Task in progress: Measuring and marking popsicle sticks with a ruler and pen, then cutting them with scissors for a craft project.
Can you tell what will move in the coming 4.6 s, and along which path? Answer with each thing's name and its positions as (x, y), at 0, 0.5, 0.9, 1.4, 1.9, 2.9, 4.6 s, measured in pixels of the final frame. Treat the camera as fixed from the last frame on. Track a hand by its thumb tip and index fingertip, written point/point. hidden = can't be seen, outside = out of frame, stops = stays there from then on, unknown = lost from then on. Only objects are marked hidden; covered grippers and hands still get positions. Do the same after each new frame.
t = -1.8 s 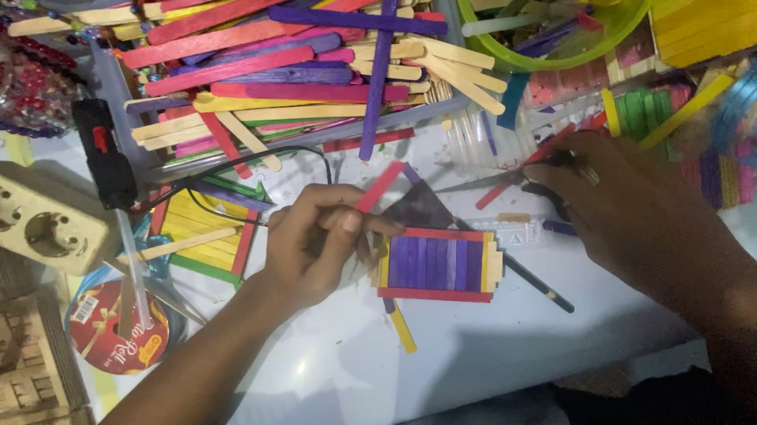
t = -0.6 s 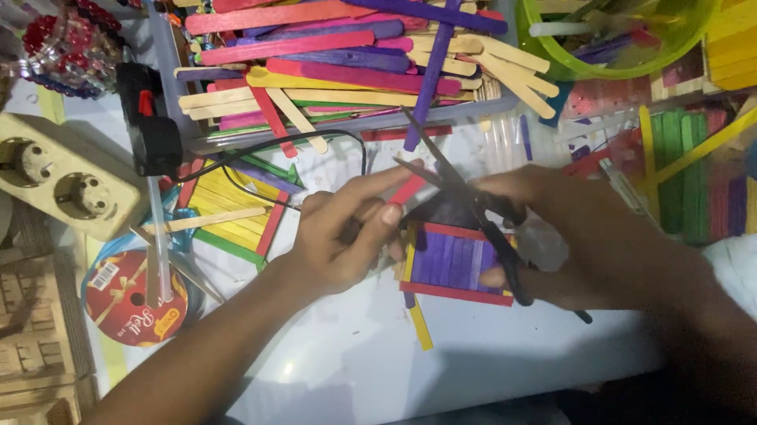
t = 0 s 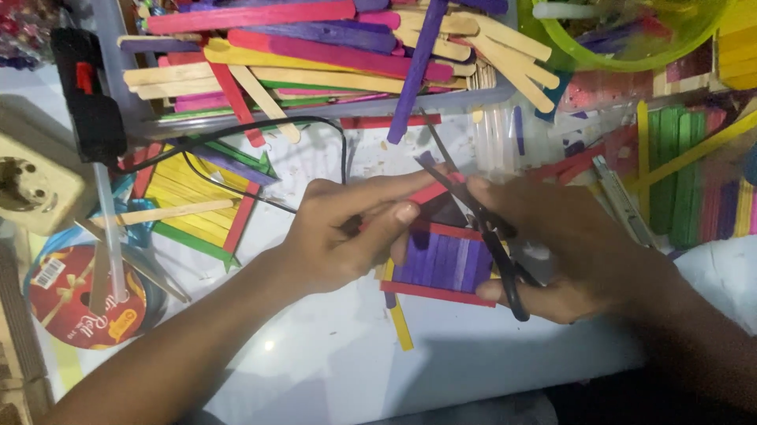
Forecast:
black-handled scissors: (479, 216) (478, 217) (478, 217) (477, 221) (477, 218) (478, 216) (636, 121)
left hand: (405, 220)/(430, 177) (406, 226)/(429, 181) (405, 228)/(429, 183) (405, 228)/(428, 186) (409, 220)/(430, 183) (409, 219)/(432, 186) (401, 218)/(447, 202)
right hand: (483, 296)/(486, 193) (485, 292)/(476, 182) (481, 289)/(472, 183) (479, 286)/(473, 186) (479, 287)/(468, 188) (472, 284)/(458, 187) (594, 163)/(601, 133)

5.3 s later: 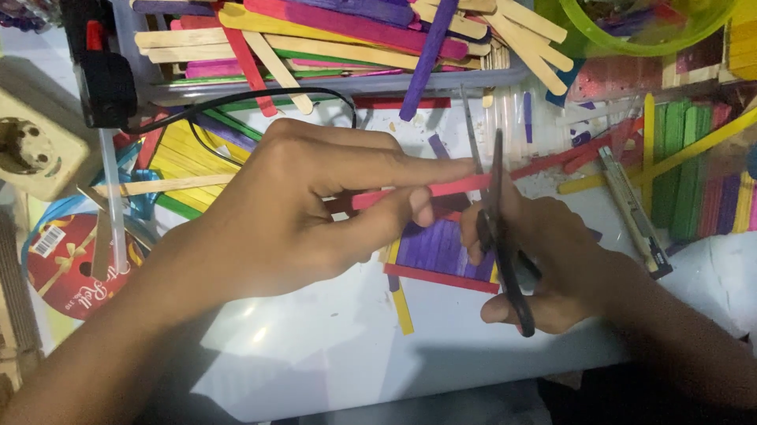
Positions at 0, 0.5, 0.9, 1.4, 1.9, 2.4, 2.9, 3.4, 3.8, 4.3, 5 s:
red popsicle stick: (423, 191) (423, 189) (424, 187) (425, 185) (426, 183) (428, 183) (431, 184) (430, 185) (431, 185) (439, 189) (440, 188)
right hand: (476, 318)/(470, 206) (476, 314)/(476, 170) (479, 312)/(492, 172) (471, 308)/(497, 168) (485, 315)/(497, 165) (481, 313)/(501, 159) (469, 310)/(501, 171) (469, 304)/(496, 170) (466, 302)/(488, 170) (474, 311)/(501, 166) (467, 298)/(486, 194)

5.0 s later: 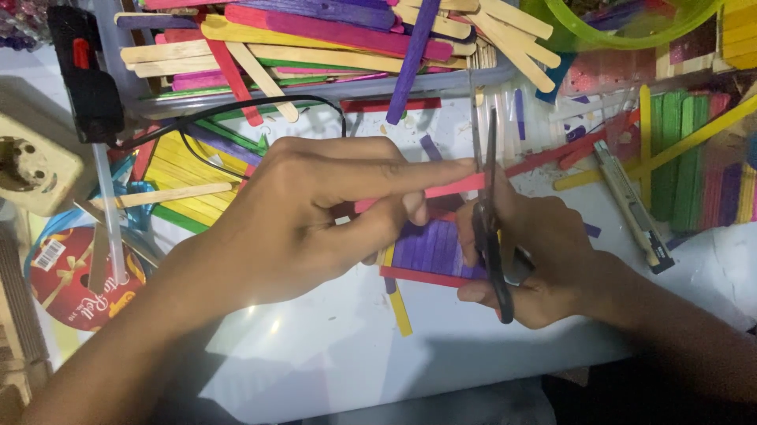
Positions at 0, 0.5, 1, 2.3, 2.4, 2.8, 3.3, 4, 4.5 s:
red popsicle stick: (425, 194) (419, 188) (400, 171) (456, 216) (459, 219) (503, 196) (483, 203) (483, 214) (477, 214)
black-handled scissors: (487, 213) (651, 100) (687, 59) (556, 152) stops
dark sandpaper piece: (442, 205) (442, 205) (442, 205) (442, 205) (440, 203) (435, 196) (424, 193) stops
left hand: (400, 201)/(461, 162) (400, 196)/(459, 157) (389, 176)/(429, 147) (444, 250)/(458, 233) (445, 244)/(453, 195) (436, 237)/(436, 229) (409, 218)/(416, 212) (398, 214)/(414, 213) (400, 209)/(415, 210)
right hand: (464, 299)/(478, 195) (629, 114)/(601, 127) (631, 92)/(668, 7) (472, 244)/(464, 236) (478, 233)/(473, 221) (467, 207)/(468, 205) (450, 198)/(457, 202) (444, 193)/(457, 212) (445, 192)/(460, 212)

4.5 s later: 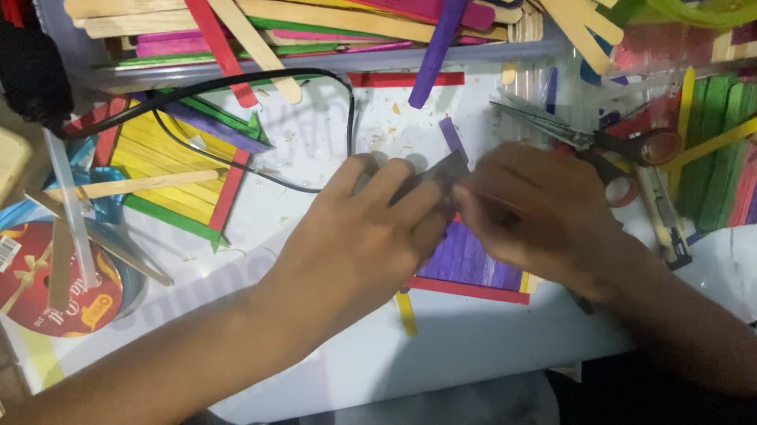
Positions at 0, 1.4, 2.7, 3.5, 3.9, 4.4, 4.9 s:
red popsicle stick: (499, 210) (552, 177) (527, 213) (669, 148) (621, 162) (631, 186) (583, 95)
dark sandpaper piece: (440, 181) (439, 184) (439, 183) (443, 183) (454, 186) (467, 194) (471, 198)
left hand: (411, 203)/(429, 204) (452, 248)/(437, 205) (447, 249)/(430, 209) (448, 228)/(433, 205) (474, 216)/(466, 202) (460, 209)/(470, 205) outside
right hand: (463, 184)/(479, 207) (477, 173)/(502, 205) (472, 185)/(497, 215) (537, 209)/(542, 202) (527, 215)/(525, 225) (540, 250)/(530, 245) (552, 206)/(569, 182)

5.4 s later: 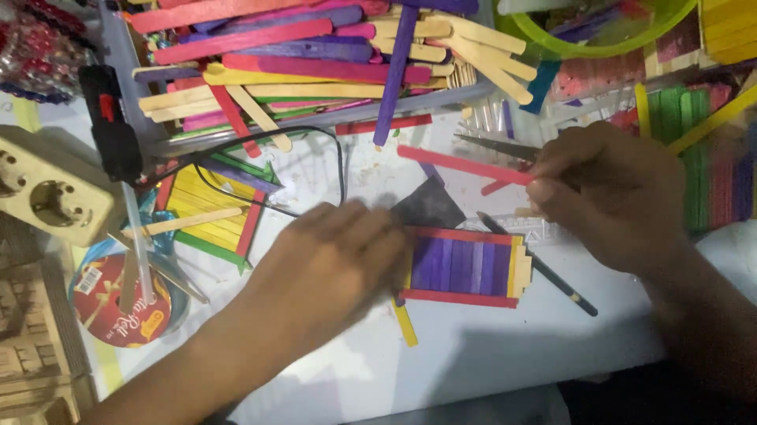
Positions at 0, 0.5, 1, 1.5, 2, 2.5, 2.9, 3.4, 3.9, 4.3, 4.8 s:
red popsicle stick: (466, 165) (443, 228) (451, 278) (479, 291) (512, 236) (485, 237) (466, 228) (460, 224) stops
clear plastic ruler: (499, 226) (486, 227) (471, 230) (452, 232) (457, 252) (461, 253) (455, 256) stops
left hand: (397, 257)/(393, 255) (382, 246)/(377, 215) (377, 237)/(365, 218) (401, 255)/(392, 246) (422, 232)/(422, 221) (443, 247)/(428, 242) (437, 232)/(436, 205) (430, 226)/(442, 208) (430, 228)/(441, 207) (430, 226)/(441, 218) (431, 225)/(445, 216)
right hand: (535, 183)/(539, 177) (512, 232)/(509, 225) (488, 292)/(500, 282) (539, 296)/(546, 285) (500, 230)/(507, 191) (471, 228)/(474, 217) (473, 240)/(464, 216) (469, 233)/(460, 204) (468, 235)/(461, 205) (466, 237)/(461, 220) (468, 235)/(459, 214)

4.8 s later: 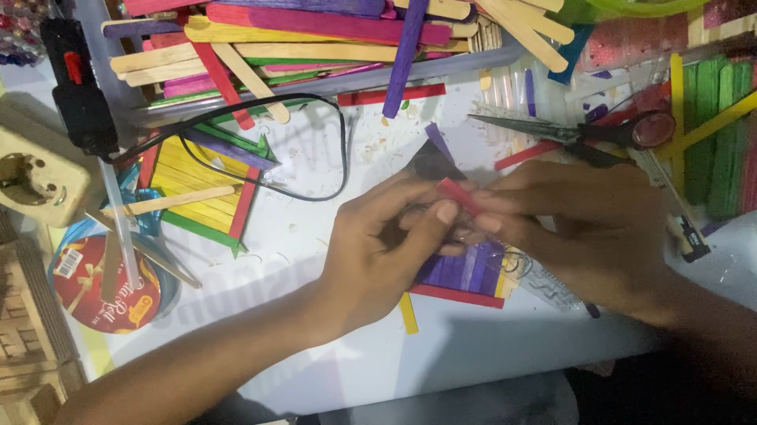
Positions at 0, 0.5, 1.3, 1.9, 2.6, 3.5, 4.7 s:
red popsicle stick: (478, 211) (457, 179) (453, 182) (453, 181) (452, 181) (445, 176) (442, 182)
clear plastic ruler: (471, 244) (465, 206) (467, 210) (466, 210) (464, 210) (470, 212) (461, 214)
left hand: (449, 211)/(464, 201) (409, 173)/(429, 154) (429, 188)/(445, 151) (428, 190)/(443, 144) (424, 189)/(439, 171) (410, 181)/(424, 149) (426, 196)/(438, 154)
right hand: (489, 222)/(480, 199) (511, 220)/(497, 182) (509, 214)/(487, 175) (516, 223)/(493, 179) (515, 228)/(497, 189) (544, 217)/(532, 179) (526, 230)/(523, 202)

